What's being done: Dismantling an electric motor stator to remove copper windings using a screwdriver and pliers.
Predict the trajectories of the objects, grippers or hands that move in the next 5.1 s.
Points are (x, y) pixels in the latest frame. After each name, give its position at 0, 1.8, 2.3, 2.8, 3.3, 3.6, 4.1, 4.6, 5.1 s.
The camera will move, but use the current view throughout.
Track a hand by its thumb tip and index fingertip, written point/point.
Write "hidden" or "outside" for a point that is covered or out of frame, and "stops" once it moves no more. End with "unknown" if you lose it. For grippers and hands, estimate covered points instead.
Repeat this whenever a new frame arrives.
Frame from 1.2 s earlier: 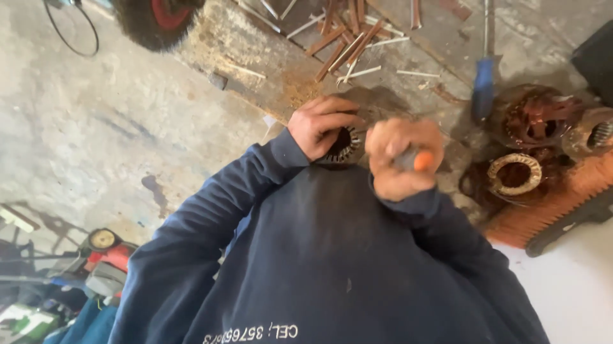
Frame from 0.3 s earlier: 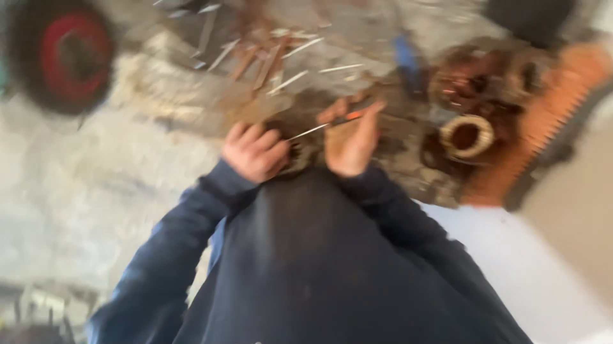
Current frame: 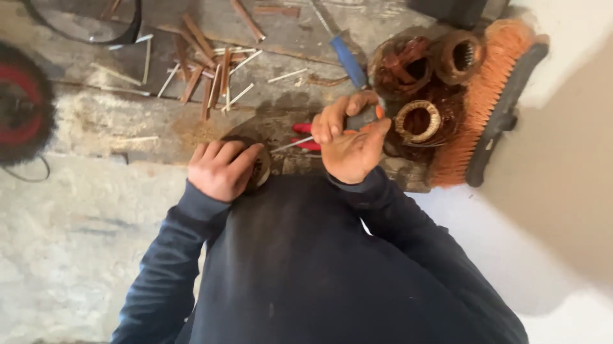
slotted steel stator core: (249, 167) (259, 152) (256, 156) (256, 142) (259, 140) (259, 142) stops
gray and orange screwdriver: (356, 120) hidden (357, 87) (260, 93) stops
red-handled pliers: (306, 137) (306, 137) (306, 137) (306, 137) (363, 96) (289, 101) (267, 118) (254, 122) (262, 119)
left hand: (249, 160)/(252, 145) (260, 147)/(258, 130) (253, 147)/(249, 122) (273, 168)/(245, 113) (275, 168)/(248, 112) (276, 170)/(248, 113) (275, 168)/(247, 112) (274, 168)/(254, 114) (272, 170)/(255, 114)
right hand: (391, 121)/(354, 112) (444, 83)/(419, 86) (413, 74)/(378, 87) (316, 110)/(327, 81) (381, 100)/(373, 66) (297, 111)/(302, 72) (274, 135)/(274, 83) (273, 138)/(271, 82) (280, 127)/(284, 89)

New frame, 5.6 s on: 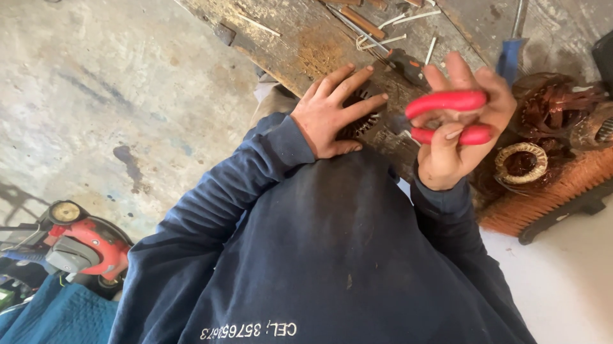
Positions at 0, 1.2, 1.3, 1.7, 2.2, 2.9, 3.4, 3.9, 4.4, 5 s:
slotted steel stator core: (358, 115) (350, 123) (353, 121) (352, 131) (361, 127) (354, 127) (354, 126) (357, 126) (360, 131) (366, 117)
red-handled pliers: (441, 119) (500, 204) (500, 188) (499, 134) (434, 152) (412, 165) (414, 166) (415, 164) (415, 166) (525, 204)
left hand: (353, 151)/(385, 96) (363, 147)/(382, 83) (368, 154)/(385, 77) (367, 102)/(388, 79) (352, 158)/(391, 112) (351, 154)/(391, 101) (352, 152)/(391, 100) (356, 151)/(393, 99) (359, 153)/(398, 101) (378, 161)/(401, 116)
right hand: (448, 126)/(485, 75) (469, 177)/(507, 170) unknown

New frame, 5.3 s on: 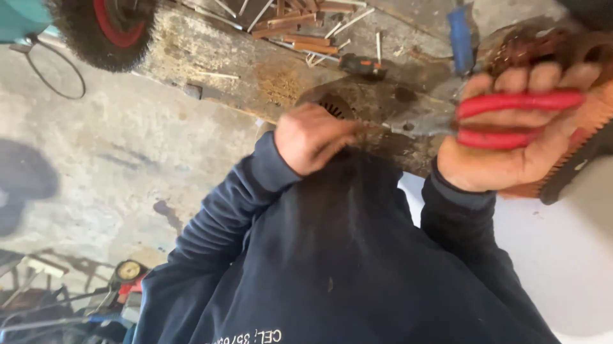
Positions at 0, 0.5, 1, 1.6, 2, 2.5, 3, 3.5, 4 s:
slotted steel stator core: (328, 113) (324, 125) (315, 130) (302, 130) (301, 131) (304, 128) (320, 121) (332, 89) (327, 121)
gray and orange screwdriver: (362, 66) (362, 66) (362, 66) (362, 66) (362, 66) (362, 66) (362, 66) (379, 45) (494, 110)
red-handled pliers: (493, 122) (408, 134) (363, 149) (355, 140) (418, 180) (395, 131) (394, 103) (381, 118) (381, 118)
left hand: (349, 138)/(357, 125) (323, 151)/(338, 96) (323, 154)/(336, 108) (318, 156)/(327, 108) (315, 157)/(326, 112) (325, 127)/(326, 114) (330, 102)/(338, 90) (346, 112)/(350, 98) (331, 91)/(330, 83)
right hand: (575, 124)/(579, 85) (407, 153)/(481, 93) (351, 167)/(398, 116) (346, 129)/(361, 113) (449, 203)/(462, 187) (393, 127)/(406, 101) (382, 99)/(393, 87) (385, 67)/(391, 45) (499, 127)/(515, 94)

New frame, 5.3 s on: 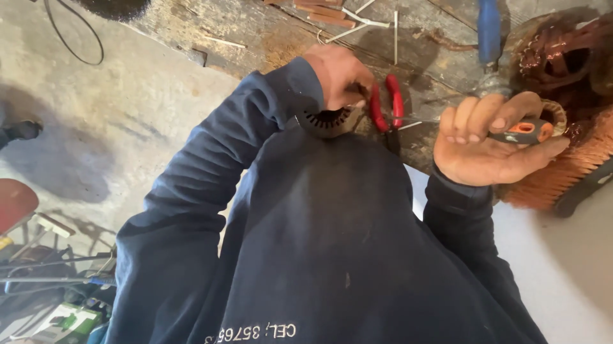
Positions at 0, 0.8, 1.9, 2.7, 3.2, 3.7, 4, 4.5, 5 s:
slotted steel stator core: (329, 107) (337, 102) (311, 97) (305, 113) (306, 115) (310, 114) (312, 111) (310, 113) (318, 109)
gray and orange screwdriver: (512, 131) (502, 112) (467, 101) (400, 114) (385, 136) (356, 169) (369, 160) (393, 184) (424, 159)
left hand: (356, 103)/(369, 93) (350, 112)/(361, 97) (251, 45)/(259, 24) (333, 117)/(339, 107) (329, 124)/(337, 114) (326, 124)/(335, 111) (327, 120)/(337, 109) (329, 112)/(342, 102) (311, 120)/(347, 110)
right hand: (570, 145)/(496, 130) (560, 115)/(490, 110) (523, 129)/(453, 94) (374, 133)/(389, 93) (404, 173)/(354, 133) (333, 174)/(322, 160) (344, 171)/(337, 154) (458, 211)/(401, 178) (462, 188)/(396, 162)

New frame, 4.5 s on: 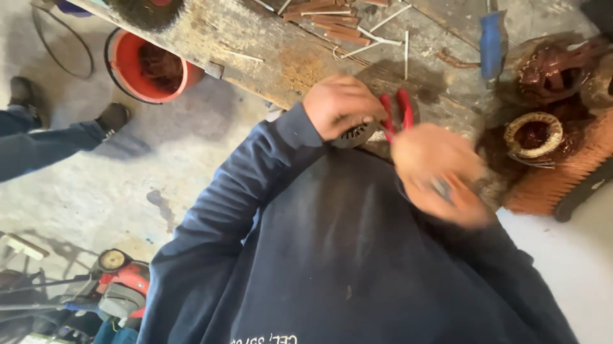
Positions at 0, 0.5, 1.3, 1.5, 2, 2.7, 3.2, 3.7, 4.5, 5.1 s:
gray and orange screwdriver: (441, 186) (474, 162) (450, 159) (447, 155) (401, 165) (417, 158) (507, 169) (473, 167) (456, 175) (479, 164)
left hand: (370, 121)/(384, 112) (351, 129)/(388, 120) (349, 125)/(382, 118) (347, 125)/(382, 118) (364, 109)/(388, 92) (363, 104)/(379, 87) (366, 103)/(383, 83) (362, 119)/(378, 108) (364, 120)/(375, 113) (358, 111)/(379, 105)
right hand: (520, 206)/(458, 179) (520, 185)/(448, 165) (490, 179)/(423, 160) (485, 177)/(421, 150) (383, 160)/(384, 147) (428, 183)/(396, 152) (540, 233)/(540, 223) (530, 184)/(466, 177) (491, 190)/(442, 177) (522, 176)/(456, 174)

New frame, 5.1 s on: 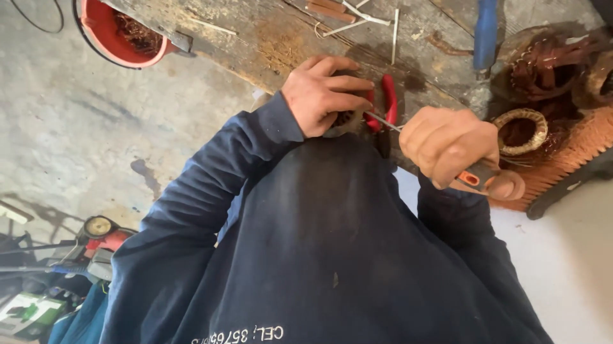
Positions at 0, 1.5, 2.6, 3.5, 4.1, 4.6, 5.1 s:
slotted steel stator core: (341, 111) (337, 112) (341, 111) (343, 97) (336, 97) (345, 90) (339, 92)
gray and orange screwdriver: (467, 174) (493, 143) (427, 162) (385, 136) (371, 130) (361, 133) (375, 130)
left hand: (345, 108)/(366, 103) (343, 109)/(350, 97) (340, 115)/(348, 98) (351, 100)/(354, 85) (339, 101)/(342, 86) (341, 98)/(353, 76) (345, 108)/(356, 90)
right hand: (510, 190)/(443, 182) (553, 145)/(468, 157) (433, 172)/(401, 170) (398, 155)/(380, 139) (370, 139)/(366, 131) (352, 136)/(355, 127) (376, 138)/(370, 133)

